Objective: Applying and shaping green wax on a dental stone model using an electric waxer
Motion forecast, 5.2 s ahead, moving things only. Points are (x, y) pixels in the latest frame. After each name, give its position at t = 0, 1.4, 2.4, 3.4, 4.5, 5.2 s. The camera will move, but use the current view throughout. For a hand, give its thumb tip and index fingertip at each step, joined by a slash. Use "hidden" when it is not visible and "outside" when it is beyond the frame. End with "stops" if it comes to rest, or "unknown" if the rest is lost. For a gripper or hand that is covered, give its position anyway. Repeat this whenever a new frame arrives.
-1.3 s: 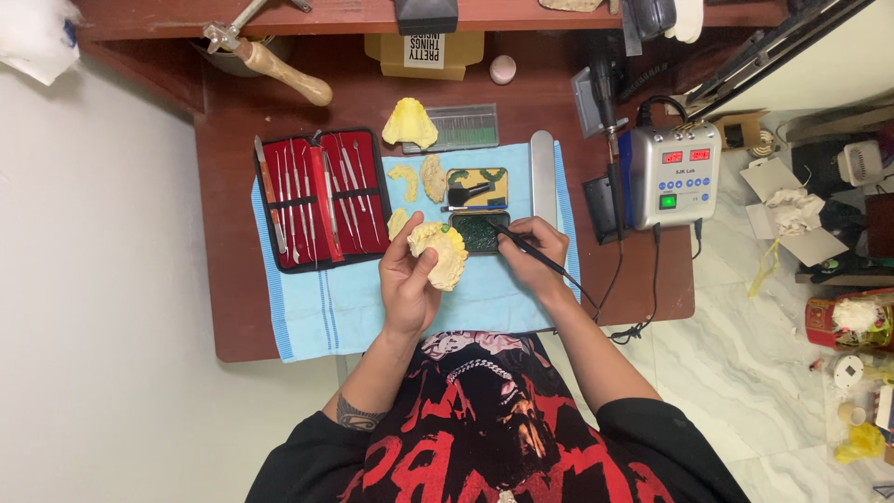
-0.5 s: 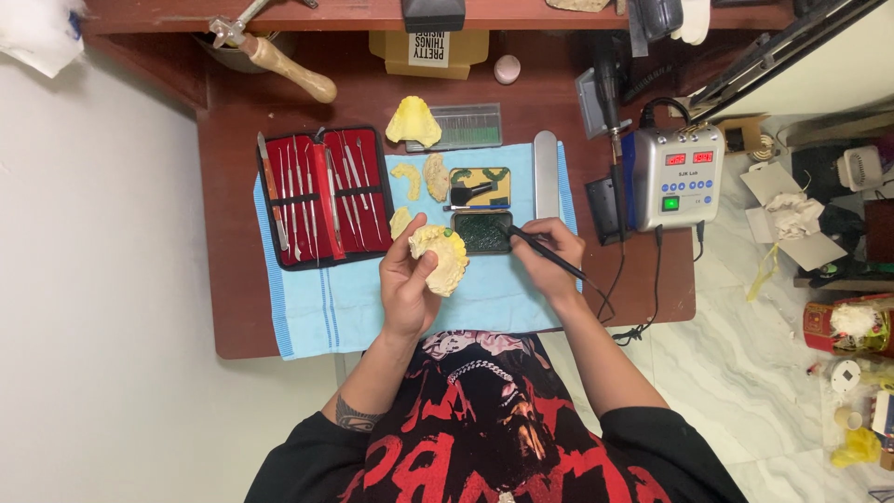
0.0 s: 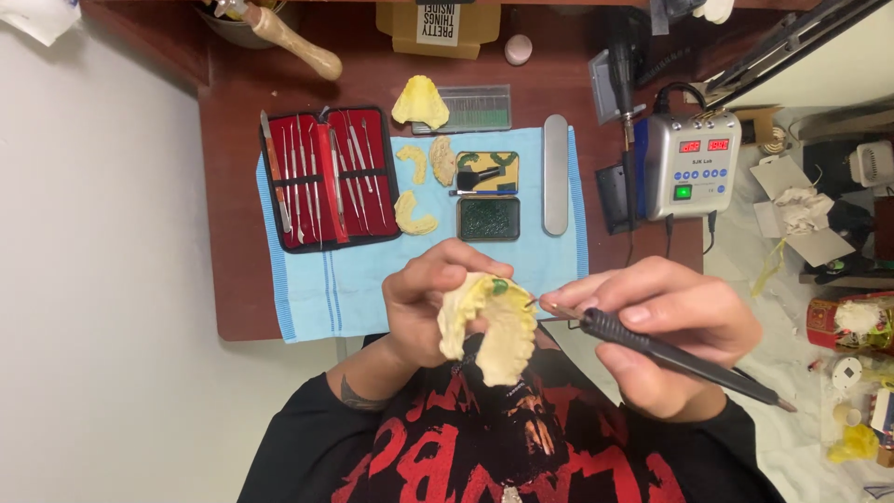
yellow dental stone model with green wax: (490, 323) (492, 361) (490, 364) (491, 368) (483, 362) (480, 363)
black electric waxer pen: (665, 354) (692, 375) (689, 377) (689, 377) (682, 381) (683, 382)
left hand: (486, 331)/(461, 278) (494, 369)/(461, 329) (492, 370)/(456, 336) (498, 382)/(461, 341) (484, 382)/(467, 337) (484, 384)/(463, 335)
right hand: (612, 347)/(634, 319) (618, 372)/(638, 336) (609, 376)/(638, 342) (632, 378)/(651, 341) (609, 384)/(630, 353) (616, 384)/(633, 353)

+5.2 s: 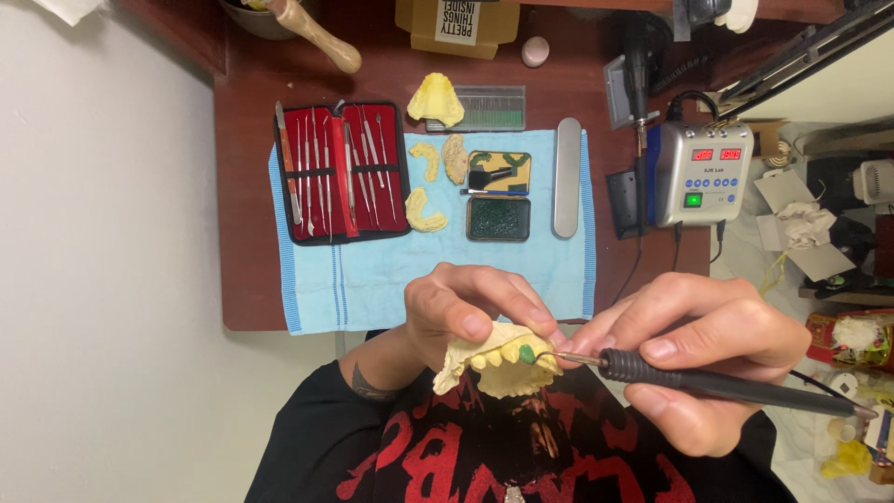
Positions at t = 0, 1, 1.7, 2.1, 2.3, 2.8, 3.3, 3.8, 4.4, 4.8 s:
yellow dental stone model with green wax: (500, 358) (501, 358) (504, 359) (503, 346) (505, 331) (497, 304) (456, 260) (464, 252) (466, 253) (467, 268)
black electric waxer pen: (707, 383) (706, 382) (713, 384) (727, 346) (674, 272) (570, 248) (558, 243) stops
left hand: (501, 379)/(486, 328) (505, 384)/(487, 333) (505, 379)/(491, 333) (502, 364)/(480, 305) (503, 337)/(472, 282) (487, 315)/(455, 256) (438, 262)/(425, 201) (444, 247)/(438, 185) (444, 243)/(435, 190) (448, 259)/(435, 206)
right hand: (637, 383)/(657, 352) (635, 383)/(657, 355) (645, 383)/(668, 355) (673, 338)/(707, 311) (627, 250)/(652, 237) (539, 232)/(552, 226) (528, 229)/(538, 220) stops

